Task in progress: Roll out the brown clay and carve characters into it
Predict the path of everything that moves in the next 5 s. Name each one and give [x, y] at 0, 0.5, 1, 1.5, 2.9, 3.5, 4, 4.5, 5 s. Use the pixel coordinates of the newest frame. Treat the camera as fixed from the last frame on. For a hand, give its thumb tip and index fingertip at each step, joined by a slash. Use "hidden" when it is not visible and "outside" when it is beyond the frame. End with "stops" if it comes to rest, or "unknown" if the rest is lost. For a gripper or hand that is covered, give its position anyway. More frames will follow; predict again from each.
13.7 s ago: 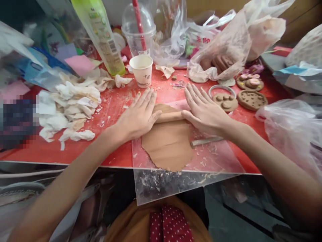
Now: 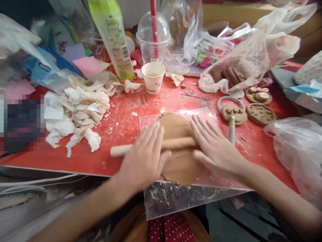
wooden rolling pin: [168, 145] [168, 133] [162, 131] [163, 139] [172, 145] [180, 164] [173, 139] [171, 125] [172, 141]
left hand: [168, 143]/[163, 121] [180, 114]/[182, 87] [171, 98]/[174, 78] [172, 112]/[171, 91] [182, 142]/[175, 118] [197, 172]/[188, 139] [184, 122]/[173, 93] [170, 96]/[165, 70] [172, 133]/[167, 108]
right hand: [185, 144]/[187, 113] [178, 128]/[176, 106] [175, 137]/[173, 107] [178, 136]/[174, 110] [203, 165]/[196, 134] [199, 172]/[198, 137] [185, 124]/[189, 101] [180, 101]/[189, 81] [188, 139]/[192, 111]

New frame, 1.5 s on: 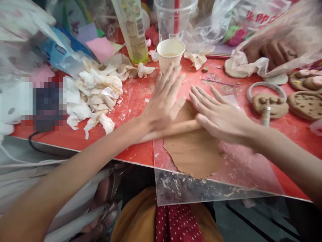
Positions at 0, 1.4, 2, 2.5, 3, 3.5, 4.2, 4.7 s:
wooden rolling pin: [176, 129] [188, 137] [195, 159] [188, 131] [185, 116] [186, 133] [184, 114] [185, 145]
left hand: [190, 99]/[191, 74] [198, 134]/[192, 107] [214, 167]/[206, 131] [205, 111]/[194, 76] [189, 79]/[186, 45] [188, 123]/[184, 94] [180, 89]/[174, 61] [183, 167]/[178, 136]
right hand: [195, 127]/[191, 97] [222, 160]/[216, 126] [217, 167]/[219, 129] [204, 114]/[211, 87] [200, 86]/[214, 61] [207, 131]/[214, 98] [198, 89]/[208, 66] [216, 168]/[217, 126]

